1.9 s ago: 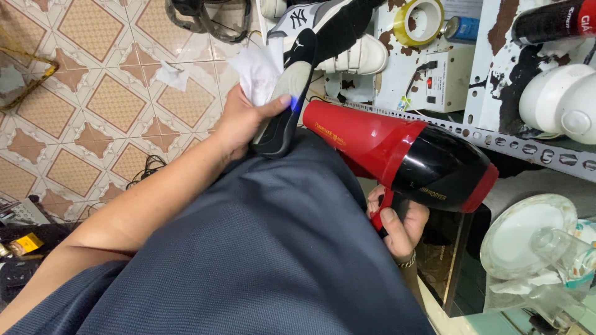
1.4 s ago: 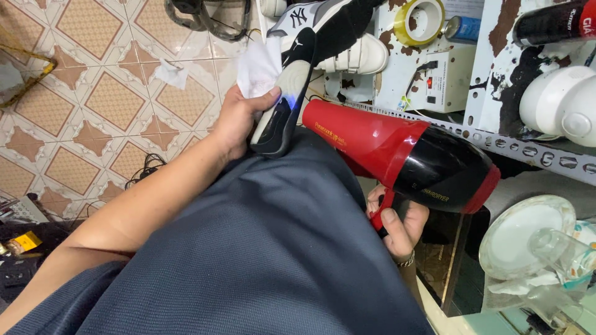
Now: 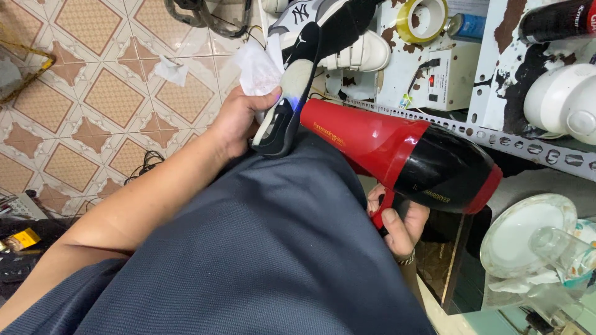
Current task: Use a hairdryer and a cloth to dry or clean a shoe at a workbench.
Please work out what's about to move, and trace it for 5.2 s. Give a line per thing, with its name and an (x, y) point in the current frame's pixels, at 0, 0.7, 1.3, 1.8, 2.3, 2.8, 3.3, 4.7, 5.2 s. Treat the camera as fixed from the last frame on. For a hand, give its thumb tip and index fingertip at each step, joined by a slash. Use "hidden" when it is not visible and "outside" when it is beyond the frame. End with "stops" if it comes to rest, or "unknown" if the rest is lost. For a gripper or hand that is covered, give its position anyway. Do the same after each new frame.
black and grey Puma shoe: (290, 95) (298, 95) (299, 96) (299, 95) (292, 95) (290, 95) (290, 95) (275, 90) (275, 91)
white cloth: (258, 66) (262, 67) (265, 69) (266, 69) (262, 66) (259, 64) (259, 68) (246, 74) (247, 76)
left hand: (277, 91)/(283, 82) (283, 96)/(287, 83) (285, 97)/(289, 85) (285, 98)/(289, 87) (292, 96)/(289, 81) (280, 90)/(285, 85) (283, 92)/(284, 84) (278, 104)/(276, 86) (271, 114)/(273, 89)
right hand: (387, 212)/(378, 192) (389, 212)/(380, 192) (389, 213)/(380, 192) (390, 215)/(378, 196) (390, 215)/(377, 198) (389, 215)/(381, 195) (389, 215)/(381, 193) (389, 214)/(397, 178) (390, 215)/(401, 176)

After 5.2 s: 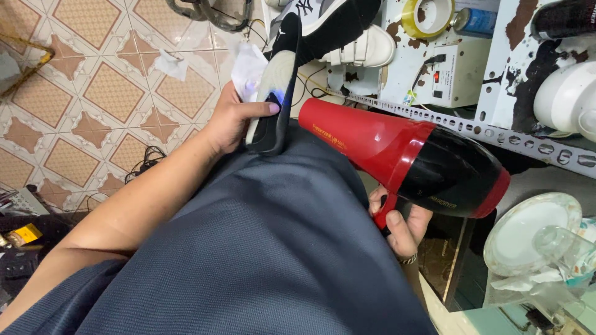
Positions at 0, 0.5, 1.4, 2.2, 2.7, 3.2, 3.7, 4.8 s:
red and black hairdryer: (409, 155) (411, 151) (406, 150) (410, 146) (411, 148) (420, 158) (433, 169) (429, 170)
black and grey Puma shoe: (277, 87) (282, 88) (286, 91) (290, 93) (290, 92) (282, 94) stops
white cloth: (248, 72) (248, 70) (256, 72) (259, 71) (261, 72) (251, 70) (255, 70) (250, 64)
left hand: (272, 111)/(275, 85) (277, 105)/(277, 87) (283, 106)/(285, 89) (273, 97)/(281, 81) (252, 70)/(282, 78) (240, 62)/(274, 71) (238, 60)/(277, 71) (256, 67)/(274, 70)
right hand: (392, 214)/(404, 174) (394, 210)/(379, 193) (389, 210)/(375, 194) (394, 207)/(381, 190) (392, 207)/(377, 192) (400, 219)/(385, 197) (411, 228)/(393, 205) (406, 227)/(396, 208)

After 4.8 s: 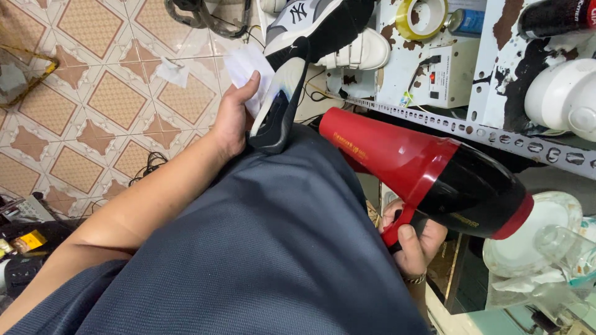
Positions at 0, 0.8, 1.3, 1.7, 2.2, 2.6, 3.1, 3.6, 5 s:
red and black hairdryer: (427, 170) (422, 172) (422, 172) (418, 170) stops
left hand: (255, 72)/(272, 75) (264, 77)/(272, 77) (254, 68)/(278, 77) (250, 67)/(280, 78) (250, 68)/(279, 77) (252, 70)/(279, 78) (253, 70)/(277, 77) (282, 110)/(277, 80) (284, 112)/(279, 79)
right hand: (406, 227)/(395, 209) (403, 229)/(402, 197) (405, 229)/(409, 191) (399, 227)/(399, 199) (396, 226)/(396, 196) (395, 230)/(398, 194) (393, 230)/(394, 198) (391, 228)/(390, 203) (392, 226)/(392, 199)

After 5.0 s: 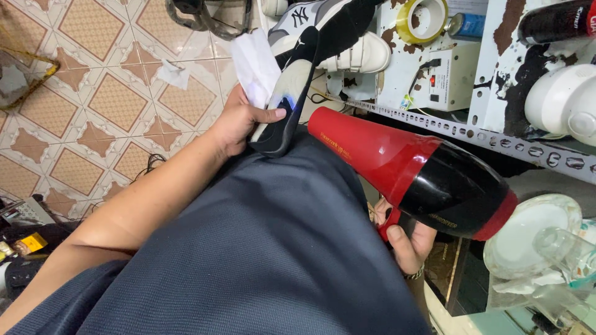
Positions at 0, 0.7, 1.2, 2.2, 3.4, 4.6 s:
red and black hairdryer: (414, 169) (419, 171) (417, 168) (413, 165) (414, 163) (403, 161)
right hand: (391, 227)/(391, 200) (399, 229)/(402, 193) (396, 227)/(395, 194) (395, 223)/(391, 197) (399, 222)/(396, 193) (388, 218)/(391, 190)

